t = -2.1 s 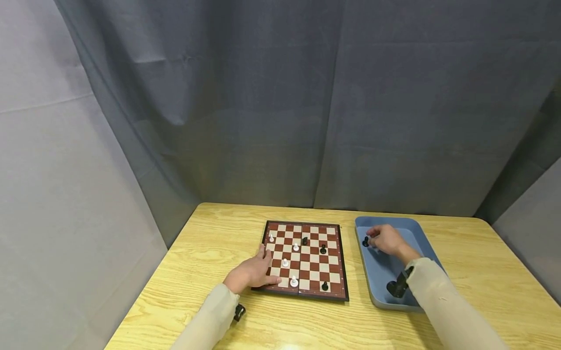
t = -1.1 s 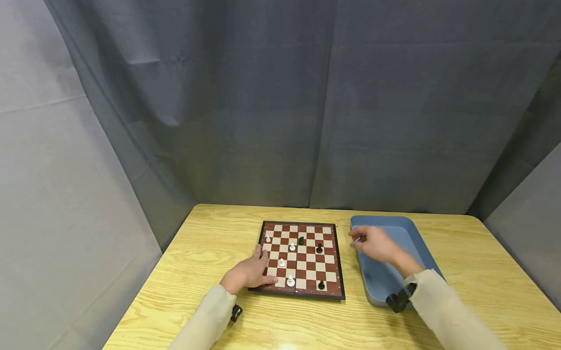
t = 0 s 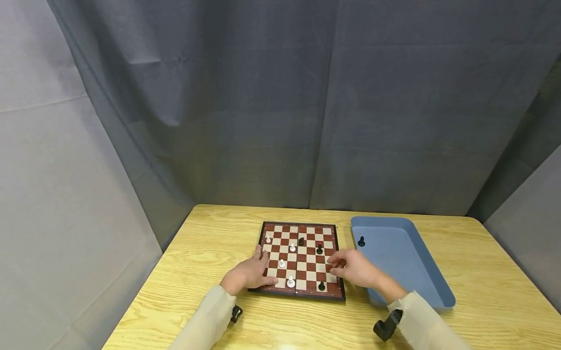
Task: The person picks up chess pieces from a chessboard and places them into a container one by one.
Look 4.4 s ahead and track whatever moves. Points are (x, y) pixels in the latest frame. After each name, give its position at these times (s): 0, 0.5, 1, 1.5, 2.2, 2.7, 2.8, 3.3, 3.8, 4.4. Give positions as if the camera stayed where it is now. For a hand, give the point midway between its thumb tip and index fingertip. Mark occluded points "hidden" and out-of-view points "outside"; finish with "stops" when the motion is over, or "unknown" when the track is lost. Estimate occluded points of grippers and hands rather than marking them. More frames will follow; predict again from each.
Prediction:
black chess pawn: (322, 287) (322, 287) (322, 287) (322, 286) (322, 286) (322, 284) (323, 284) (329, 271) (338, 258) (353, 249)
right hand: (335, 264) (330, 273) (328, 279) (326, 282) (325, 284) (326, 282) (326, 281) (332, 270) (343, 256) (356, 248)

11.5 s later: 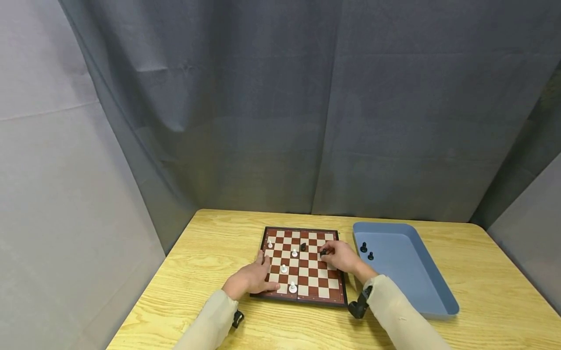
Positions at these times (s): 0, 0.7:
black chess piece: (323, 253) (333, 246)
right hand: (328, 253) (337, 245)

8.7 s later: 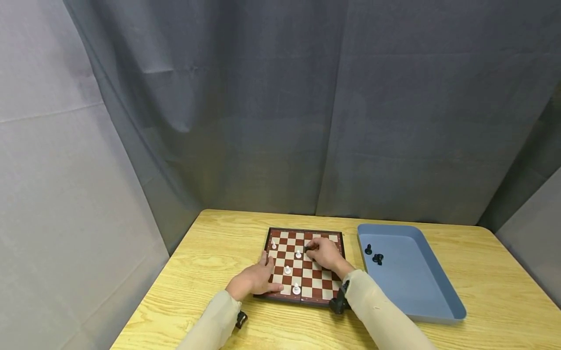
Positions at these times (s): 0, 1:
black chess knight: (308, 249) (324, 244)
right hand: (313, 247) (328, 244)

